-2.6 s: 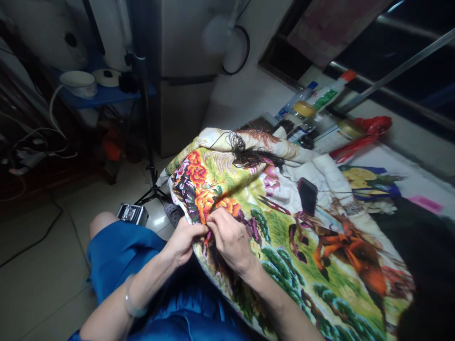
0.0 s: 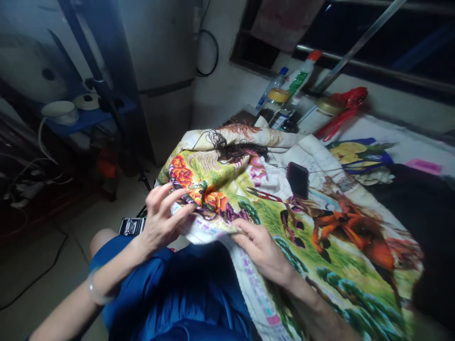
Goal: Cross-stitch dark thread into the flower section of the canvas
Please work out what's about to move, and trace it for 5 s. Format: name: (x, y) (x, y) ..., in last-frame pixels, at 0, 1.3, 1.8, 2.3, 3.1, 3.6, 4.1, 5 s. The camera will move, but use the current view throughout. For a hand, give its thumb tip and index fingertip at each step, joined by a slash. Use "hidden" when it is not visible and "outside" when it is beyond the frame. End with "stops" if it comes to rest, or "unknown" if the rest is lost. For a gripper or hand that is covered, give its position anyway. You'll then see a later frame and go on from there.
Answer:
colorful cross-stitch canvas: (277, 223) (265, 205) (270, 207) stops
left hand: (188, 216)/(186, 207) (214, 205)/(215, 196) (212, 210)/(213, 204) stops
right hand: (229, 231)/(225, 238) (218, 207)/(213, 209) (221, 209)/(217, 211) (213, 221)/(209, 218) (212, 216)/(209, 218) stops

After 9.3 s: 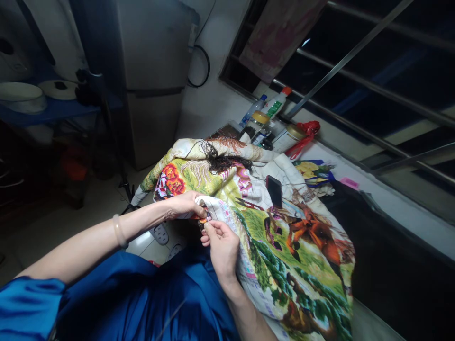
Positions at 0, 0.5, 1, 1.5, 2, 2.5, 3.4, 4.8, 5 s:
small red scissors: (249, 206) (249, 206) hidden hidden hidden hidden (249, 205) (205, 233) (205, 234)
left hand: (205, 219)/(209, 211) (206, 219)/(208, 212) (206, 222)/(211, 214) (203, 212)/(203, 206) (209, 218)/(208, 224) (203, 232)/(198, 240) (184, 232)/(184, 241) (185, 238)/(185, 246) (195, 232)/(192, 238)
right hand: (205, 220)/(205, 224) (206, 226)/(207, 222) (212, 214)/(216, 220) (249, 198)/(253, 199) (236, 200)/(238, 203) (238, 196)/(237, 198) (247, 208)/(244, 206) (201, 235)/(205, 237) (202, 235)/(205, 235)

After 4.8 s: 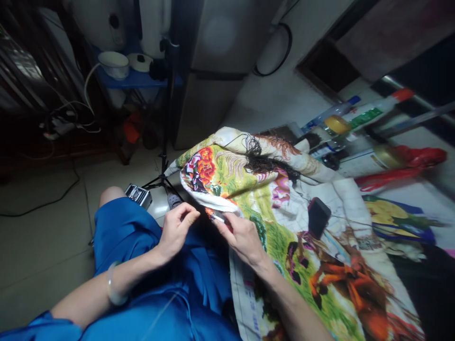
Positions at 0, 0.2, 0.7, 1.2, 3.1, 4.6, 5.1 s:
small red scissors: (219, 218) (219, 218) (217, 218) (215, 218) (300, 223) stops
dark thread strand: hidden hidden hidden hidden (312, 166) (421, 152) (272, 172)
left hand: (200, 212)/(198, 219) (211, 213)/(206, 217) (201, 211)/(201, 212) (197, 207)/(198, 215) (308, 174)/(299, 177) (443, 136)/(421, 140) (246, 172)/(234, 173)

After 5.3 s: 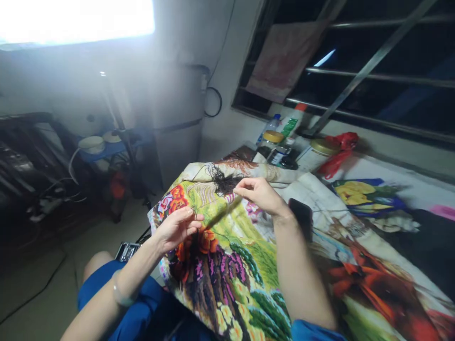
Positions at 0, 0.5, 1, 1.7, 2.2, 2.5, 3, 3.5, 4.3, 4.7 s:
dark thread strand: (217, 205) (213, 206) (212, 206) (220, 195) (229, 200) (206, 214) (202, 233) (186, 237) (179, 239) (179, 243)
left hand: (196, 210)/(190, 215) (195, 213)/(188, 217) (195, 215)/(188, 219) (173, 220)/(172, 224) (159, 223)/(157, 226) (163, 226)/(163, 230) (170, 246)/(172, 251) (183, 245)/(186, 249) (166, 230)/(168, 243) (172, 237)/(175, 253)
right hand: (233, 190)/(236, 195) (230, 192)/(232, 198) (228, 193)/(233, 199) (260, 171)/(266, 173) unknown

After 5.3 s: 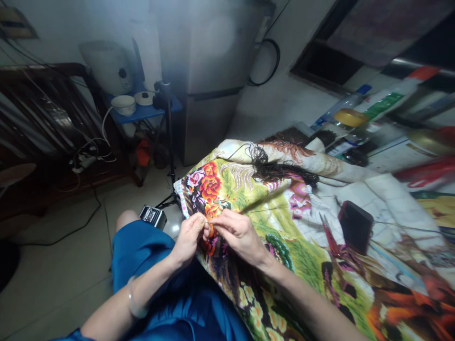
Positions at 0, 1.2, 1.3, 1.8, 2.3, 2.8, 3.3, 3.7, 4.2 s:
left hand: (206, 215)/(207, 229) (206, 216)/(207, 230) (206, 217)/(208, 230) (210, 221)/(207, 234) (210, 232)/(208, 235) (212, 232)/(210, 239) (202, 222)/(196, 218) (214, 227)/(211, 225) (211, 222)/(208, 223)
right hand: (216, 224)/(206, 227) (217, 224)/(207, 229) (218, 223)/(207, 229) (221, 223)/(210, 230) (220, 224)/(211, 232) (219, 230)/(216, 240) (219, 221)/(212, 223) stops

